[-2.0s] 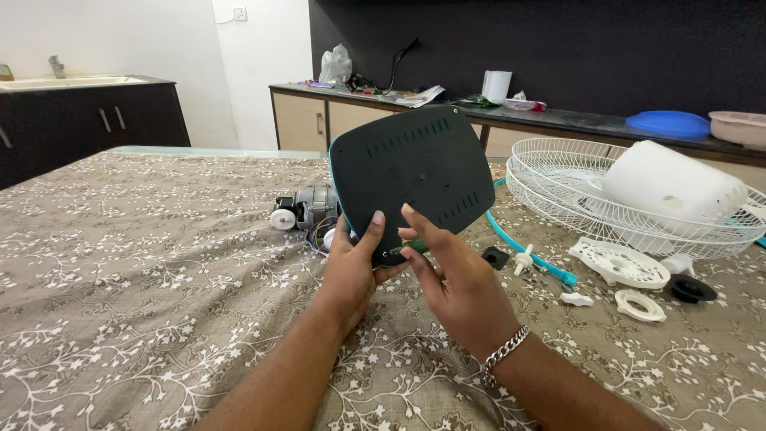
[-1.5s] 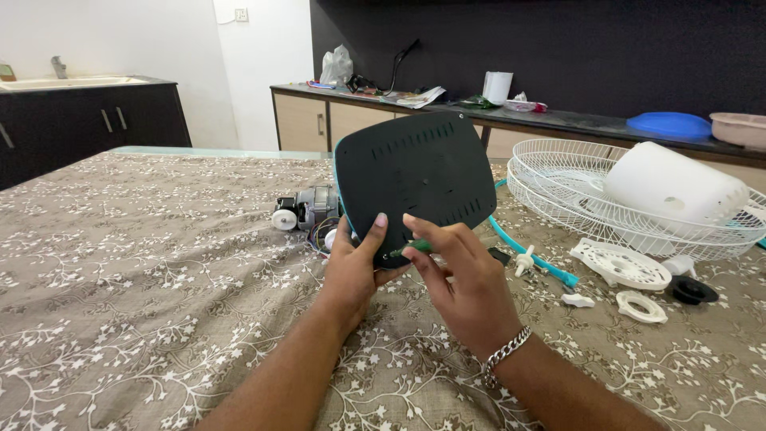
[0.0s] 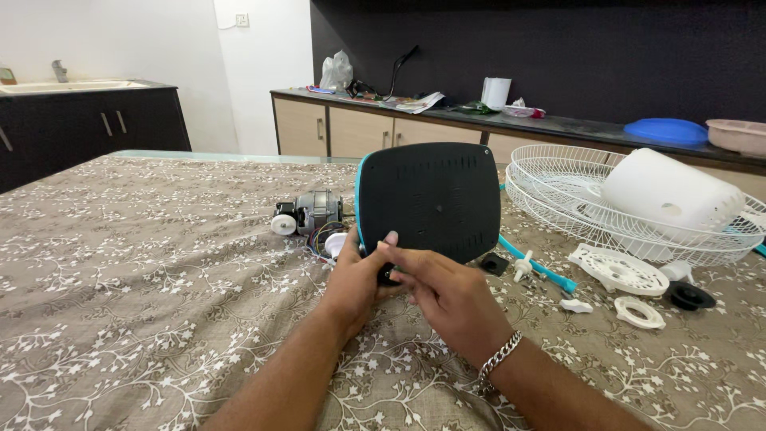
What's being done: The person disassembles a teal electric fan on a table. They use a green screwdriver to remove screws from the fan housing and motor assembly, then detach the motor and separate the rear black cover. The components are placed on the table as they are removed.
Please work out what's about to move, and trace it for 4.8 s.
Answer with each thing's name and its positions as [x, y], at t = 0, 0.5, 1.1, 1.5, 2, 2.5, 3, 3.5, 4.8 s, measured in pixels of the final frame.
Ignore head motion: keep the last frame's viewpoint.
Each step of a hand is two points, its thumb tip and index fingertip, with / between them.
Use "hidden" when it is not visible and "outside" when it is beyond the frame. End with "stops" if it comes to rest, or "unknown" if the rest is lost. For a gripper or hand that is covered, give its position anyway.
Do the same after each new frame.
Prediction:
black and teal fan base: [429, 210] [418, 201] [411, 211] [420, 215] [419, 217] [426, 217] [425, 216] [425, 218] [416, 215]
green screwdriver: [403, 275] [403, 266] [400, 267] [408, 292] [408, 307] [405, 308] [408, 307] [407, 310] hidden
left hand: [391, 235]/[383, 224] [368, 219]/[380, 225] [371, 224]/[375, 229] [373, 221]/[380, 229] [368, 219]/[374, 227] [367, 219]/[379, 224] [363, 217]/[373, 225] [366, 219]/[377, 227] [369, 223]/[368, 233]
right hand: [411, 276]/[388, 242] [413, 275]/[400, 246] [398, 277]/[397, 241] [412, 296]/[414, 298] [405, 293]/[394, 304] [392, 288]/[386, 299] [400, 289]/[397, 299] [397, 290]/[393, 300] [394, 288]/[401, 291]

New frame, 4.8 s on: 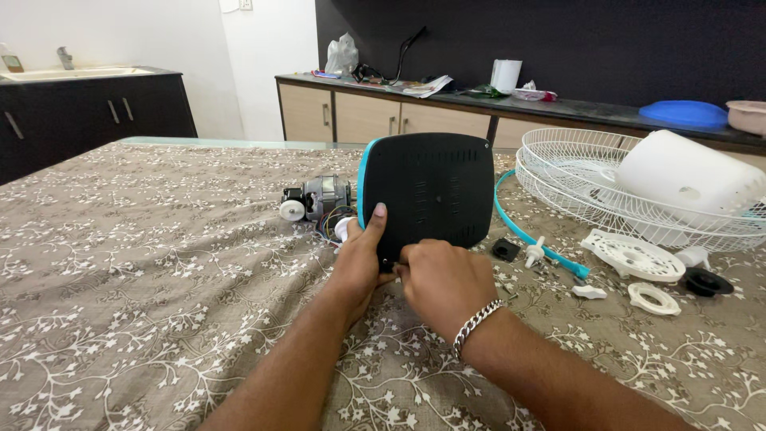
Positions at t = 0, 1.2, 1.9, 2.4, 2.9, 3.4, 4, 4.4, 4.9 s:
black and teal fan base: [427, 198] [424, 196] [375, 150] [386, 153] [399, 155] stops
green screwdriver: hidden [409, 239] [415, 242] [428, 201] [435, 217] [430, 220] [403, 218] [400, 217] [397, 226]
left hand: [379, 206]/[378, 216] [374, 206]/[378, 214] [312, 193]/[354, 187] [334, 196]/[363, 193] [366, 198]/[371, 192] stops
right hand: [405, 270]/[411, 274] [414, 244]/[410, 250] [424, 244]/[405, 220] [418, 208]/[406, 214] [414, 222]/[411, 220] [407, 225]/[404, 226] [383, 234]/[403, 174] [384, 224]/[387, 192] [394, 230]/[389, 208]

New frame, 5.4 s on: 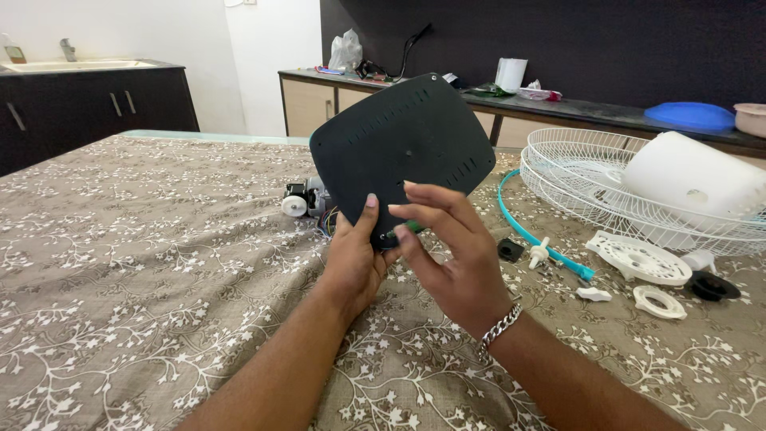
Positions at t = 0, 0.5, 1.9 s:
black and teal fan base: [402, 158] [404, 161] [433, 189]
green screwdriver: [408, 227] [405, 236] [407, 252]
left hand: [366, 199]/[372, 194] [367, 198]/[373, 193] [392, 216]/[384, 216]
right hand: [407, 235]/[398, 213] [395, 244]/[395, 216] [389, 254]/[411, 273]

